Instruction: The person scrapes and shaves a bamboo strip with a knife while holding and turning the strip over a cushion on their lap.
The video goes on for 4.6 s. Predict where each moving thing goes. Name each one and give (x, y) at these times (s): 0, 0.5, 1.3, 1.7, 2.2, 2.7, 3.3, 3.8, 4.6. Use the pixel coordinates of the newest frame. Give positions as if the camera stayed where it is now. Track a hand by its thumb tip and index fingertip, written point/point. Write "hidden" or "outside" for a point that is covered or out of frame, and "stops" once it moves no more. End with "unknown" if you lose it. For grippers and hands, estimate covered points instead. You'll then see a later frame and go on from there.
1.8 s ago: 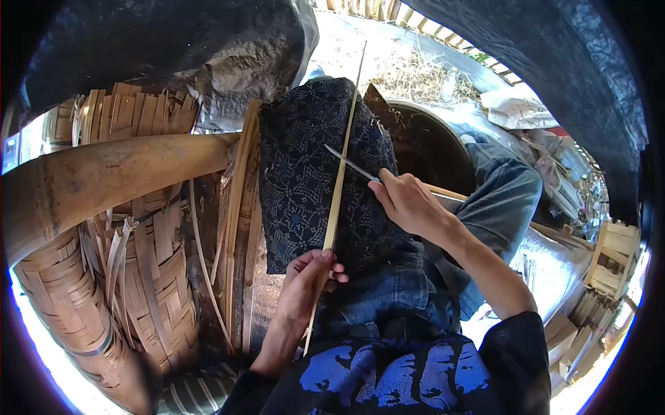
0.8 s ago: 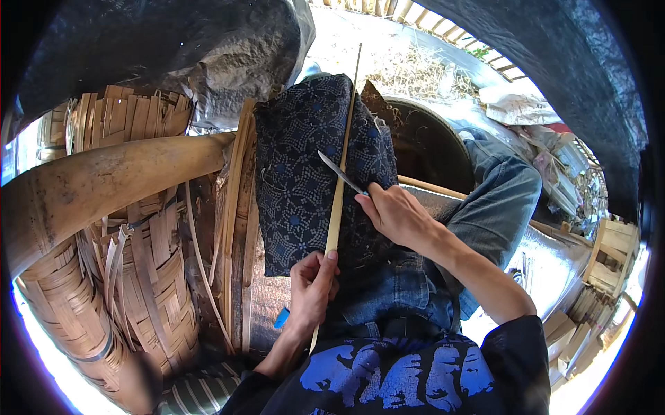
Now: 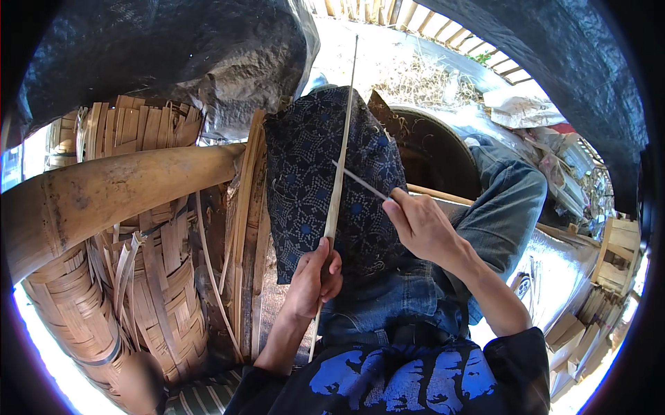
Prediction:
thin tapered bamboo strip: (337, 191) (335, 194) (344, 191) (341, 195) (347, 207) (346, 199) (337, 207) (326, 197) (348, 194)
knife with blue handle: (381, 195) (363, 209) (370, 197) (365, 208) (357, 140) (366, 212) (356, 149) (350, 194) (373, 203)
left hand: (322, 237)/(332, 272) (322, 241)/(330, 274) (328, 240)/(337, 274) (330, 243)/(336, 278) (330, 272)/(337, 304) (332, 251)/(337, 286) (324, 273)/(329, 306) (309, 248)/(311, 278) (334, 251)/(339, 284)
right hand: (384, 205)/(401, 212) (363, 217)/(387, 220) (376, 205)/(396, 210) (365, 217)/(390, 221) (362, 146)/(385, 164) (368, 219)/(390, 224) (361, 157)/(378, 177) (352, 201)/(379, 212) (374, 210)/(396, 212)

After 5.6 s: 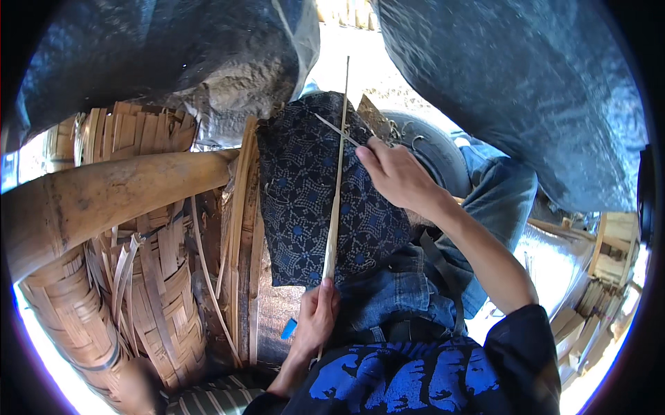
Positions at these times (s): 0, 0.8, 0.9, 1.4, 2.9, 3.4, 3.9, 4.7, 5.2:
knife with blue handle: (356, 144) (357, 212) (354, 188) (348, 199) (347, 195) (356, 193) (353, 198) (363, 196) (352, 196)
left hand: (324, 277)/(330, 306) (339, 267)/(333, 289) (344, 278)/(337, 298) (316, 250)/(323, 282) (315, 257)/(318, 288) (326, 255)/(332, 287) (338, 259)/(331, 280) (324, 255)/(329, 285) (322, 258)/(329, 291)
right hand: (361, 150)/(378, 169) (353, 219)/(378, 226) (350, 202)/(374, 214) (353, 205)/(373, 213) (348, 203)/(372, 216) (360, 197)/(378, 209) (353, 205)/(379, 221) (365, 202)/(385, 211) (350, 205)/(376, 213)

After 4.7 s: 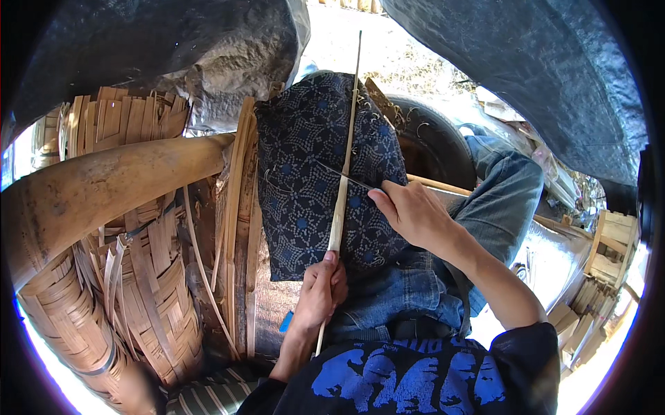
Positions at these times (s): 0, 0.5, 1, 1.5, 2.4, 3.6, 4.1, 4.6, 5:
thin tapered bamboo strip: (342, 193) (335, 195) (339, 213) (322, 198) (329, 197) (333, 195) (343, 191) (342, 185) (347, 187)
knife with blue handle: (369, 188) (356, 187) (343, 150) (349, 184) (343, 158) (357, 147) (373, 168) (369, 162) (376, 166)
left hand: (326, 250)/(332, 281) (325, 253)/(332, 288) (331, 285)/(337, 315) (311, 269)/(322, 300) (321, 263)/(330, 294) (322, 257)/(328, 288) (331, 260)/(335, 290) stops
right hand: (371, 194)/(392, 204) (355, 197)/(381, 205) (345, 164)/(369, 182) (356, 189)/(375, 201) (346, 164)/(371, 174) (361, 146)/(379, 163) (376, 162)/(390, 174) stops

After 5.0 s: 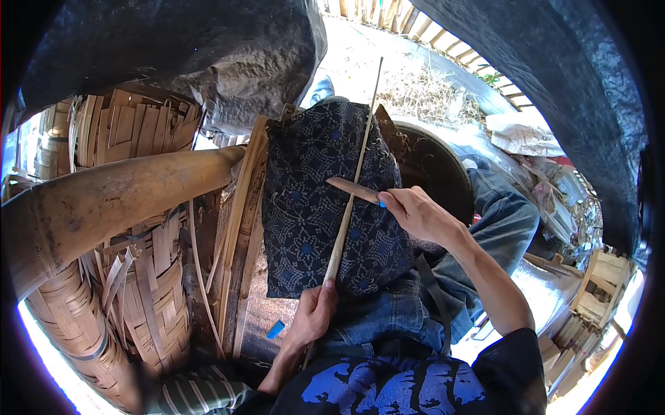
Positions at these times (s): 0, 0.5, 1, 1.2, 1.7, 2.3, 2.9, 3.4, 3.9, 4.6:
thin tapered bamboo strip: (347, 214) (348, 212) (350, 205) (343, 210) (344, 209) (342, 209) (334, 217) (334, 211) (328, 217) (349, 218)
knife with blue handle: (377, 198) (375, 180) (380, 174) (367, 190) (370, 196) (361, 201) (367, 165) (359, 199) (347, 194) (375, 207)
left hand: (326, 279)/(329, 307) (327, 277)/(329, 307) (331, 262)/(333, 293) (328, 261)/(331, 292) (325, 261)/(328, 293) (328, 267)/(331, 299) (320, 278)/(324, 310) (317, 267)/(320, 299) (320, 270)/(323, 301) (328, 276)/(331, 307)
right hand: (381, 194)/(391, 205) (381, 183)/(385, 195) (387, 178)/(395, 184) (373, 195)/(383, 196) (372, 200)/(389, 204) (361, 209)/(386, 214) (367, 173)/(381, 189) (358, 205)/(381, 212) (346, 201)/(371, 207) (377, 212)/(396, 221)

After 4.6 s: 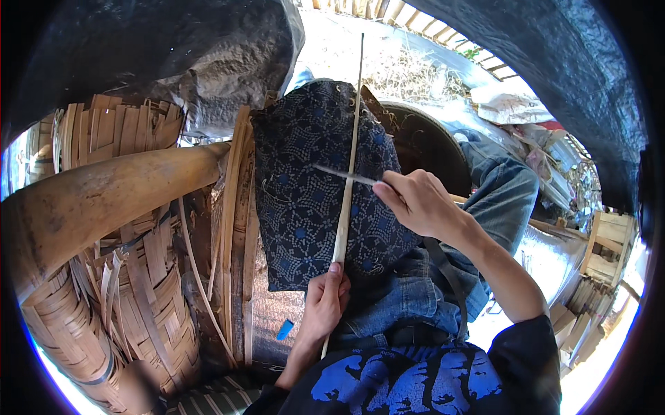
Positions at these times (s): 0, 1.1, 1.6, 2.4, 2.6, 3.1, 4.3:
thin tapered bamboo strip: (347, 198) (322, 193) (320, 193) (327, 195) stops
knife with blue handle: (373, 183) (348, 151) (344, 179) (356, 182) (353, 185) (352, 159) (359, 175)
left hand: (332, 262)/(340, 296) (312, 247)/(323, 281) (316, 251)/(325, 283) (323, 256)/(328, 288) (325, 257)/(332, 289) (314, 260)/(324, 294) (319, 255)/(327, 287)
right hand: (376, 187)/(396, 196) (347, 157)/(370, 175) (343, 183)/(375, 196) (359, 188)/(384, 195) (353, 191)/(380, 198) (358, 159)/(372, 176) (363, 176)/(382, 190)

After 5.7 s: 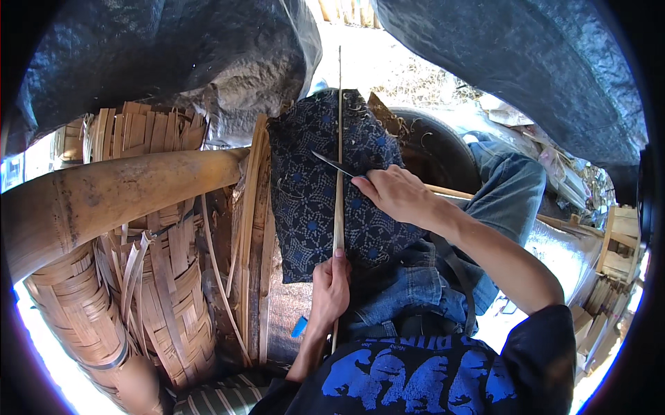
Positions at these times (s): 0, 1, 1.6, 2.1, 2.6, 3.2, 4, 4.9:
knife with blue handle: (354, 176) (371, 157) (363, 197) (367, 173) (366, 173) (373, 154) (357, 164) (360, 172)
left hand: (338, 250)/(343, 282) (330, 244)/(335, 277) (347, 245)/(348, 269) (333, 240)/(340, 273) (335, 238)/(339, 270) (323, 235)/(331, 266) (331, 240)/(338, 273) (339, 244)/(344, 275)
right hand: (358, 178)/(380, 189) (374, 147)/(386, 160) (363, 179)/(386, 203) (370, 179)/(384, 173) (367, 180)/(386, 175) (372, 161)/(387, 161) (360, 170)/(380, 166) (361, 176)/(386, 178)

